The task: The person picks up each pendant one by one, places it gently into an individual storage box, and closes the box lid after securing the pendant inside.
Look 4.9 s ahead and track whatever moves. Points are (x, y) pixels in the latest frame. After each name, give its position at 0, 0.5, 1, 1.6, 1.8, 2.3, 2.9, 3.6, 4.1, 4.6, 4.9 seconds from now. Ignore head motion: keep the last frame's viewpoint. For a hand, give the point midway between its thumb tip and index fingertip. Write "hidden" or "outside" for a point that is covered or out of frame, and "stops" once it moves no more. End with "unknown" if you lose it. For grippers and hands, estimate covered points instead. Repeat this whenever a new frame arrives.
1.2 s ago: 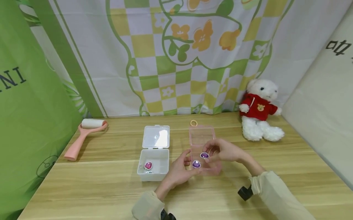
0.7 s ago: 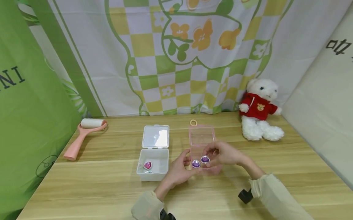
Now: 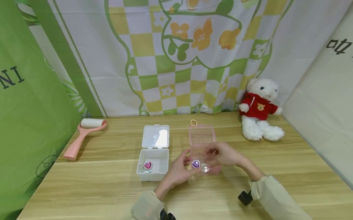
left hand: (198, 158) (199, 159) (198, 156) (145, 149) (144, 156) (146, 160) (146, 160) (147, 159) (148, 159) (142, 154) (145, 157)
right hand: (207, 160) (208, 154) (207, 145) (185, 139) (178, 138) (172, 135) (169, 129) (169, 134) (169, 152) (170, 156) (170, 158)

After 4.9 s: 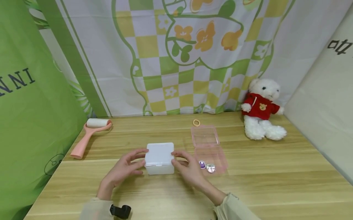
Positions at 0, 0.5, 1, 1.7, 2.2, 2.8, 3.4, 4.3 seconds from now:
left hand: (150, 155) (151, 156) (147, 150) (197, 152) (202, 159) (201, 159) (199, 156) (200, 150)
right hand: (174, 156) (174, 157) (176, 152) (213, 130) (219, 129) (218, 128) (223, 136) (223, 153)

